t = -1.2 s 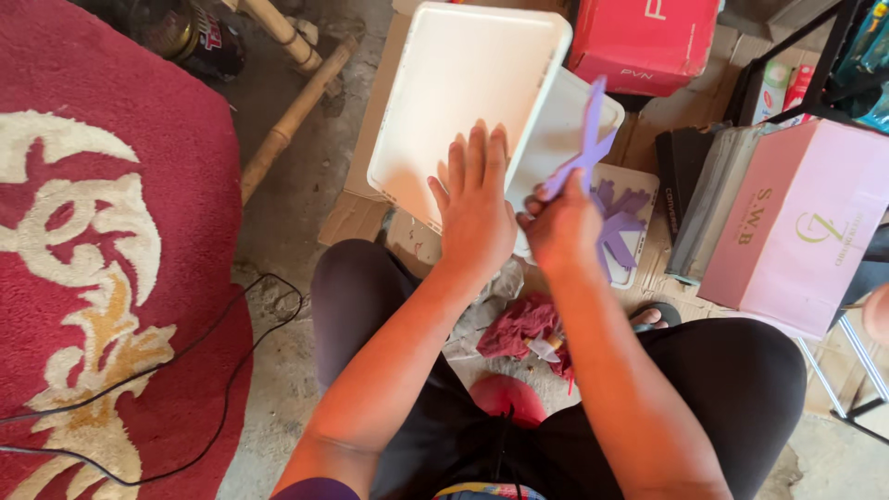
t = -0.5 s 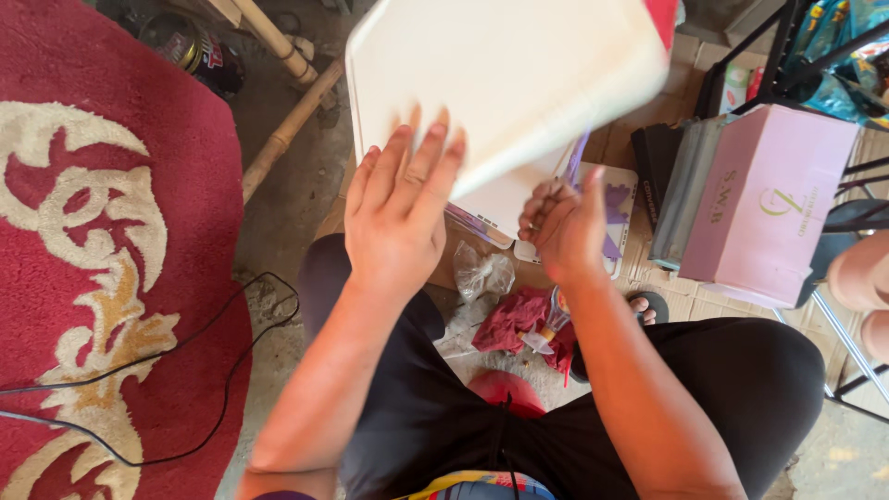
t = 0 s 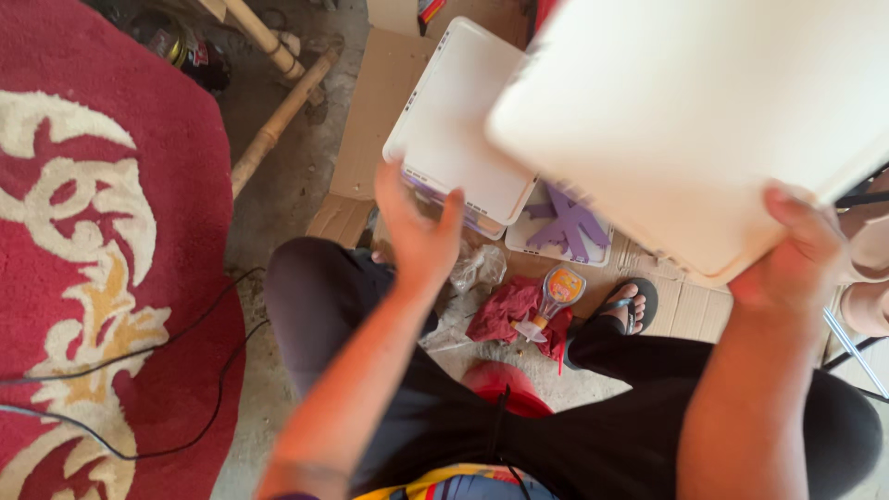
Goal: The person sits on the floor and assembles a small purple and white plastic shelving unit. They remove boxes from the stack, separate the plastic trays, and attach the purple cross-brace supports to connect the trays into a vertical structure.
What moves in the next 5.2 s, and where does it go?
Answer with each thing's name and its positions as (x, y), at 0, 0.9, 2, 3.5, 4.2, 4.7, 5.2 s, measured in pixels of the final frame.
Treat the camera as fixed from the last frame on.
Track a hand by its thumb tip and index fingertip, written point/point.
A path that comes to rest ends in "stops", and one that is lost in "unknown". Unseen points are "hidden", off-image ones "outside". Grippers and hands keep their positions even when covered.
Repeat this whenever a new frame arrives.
white square plastic tray: (702, 104) (587, 169) (501, 124) stops
white and purple tray shelving unit: (461, 122) (395, 82) (396, 57) (477, 189) (477, 223) (509, 237) (497, 242)
purple plastic cross-brace: (512, 125) (455, 97) (478, 97) (548, 125) (563, 184) (612, 220) (613, 250)
left hand: (456, 197)/(417, 162) (325, 122)/(342, 128) (270, 97)/(291, 94) (538, 279)/(545, 275) (503, 133)/(478, 136) (534, 146)/(502, 160) (558, 156)/(538, 146)
right hand: (769, 197)/(755, 156) (632, 229)/(631, 219) (557, 211)/(574, 201) (566, 170)/(563, 145) (570, 198)/(558, 179) (585, 174)/(593, 169) (574, 202)/(579, 204)

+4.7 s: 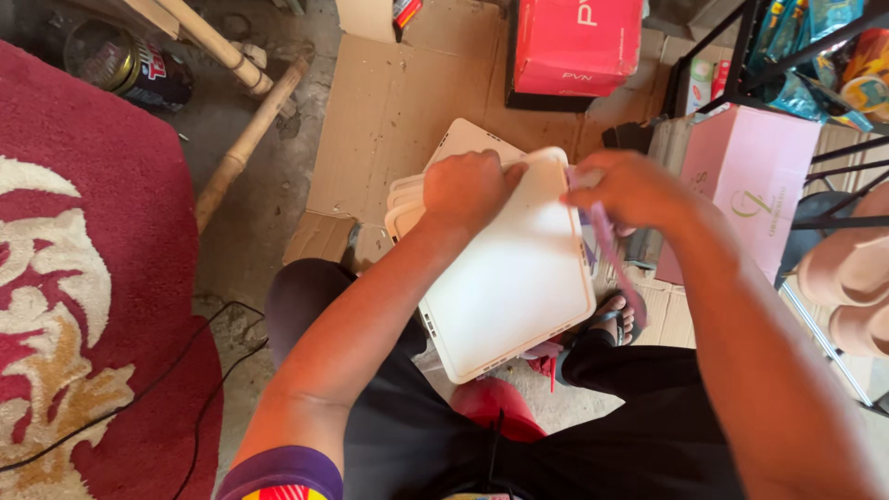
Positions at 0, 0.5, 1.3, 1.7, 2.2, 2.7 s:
white and purple tray shelving unit: (500, 267) (488, 266) (456, 255) (455, 251) (452, 240) (442, 188)
purple plastic cross-brace: (606, 239) (606, 266) (615, 246) (605, 248) hidden hidden
left hand: (521, 171)/(488, 185) (548, 175)/(526, 164) (492, 158)/(472, 163) (485, 155)/(468, 163) (477, 131)/(462, 142) (350, 81)/(352, 101)
right hand: (577, 198)/(585, 189) (566, 223)/(571, 223) (591, 211)/(603, 188) (578, 210)/(604, 178) (531, 234)/(530, 223) (593, 183)/(573, 194)

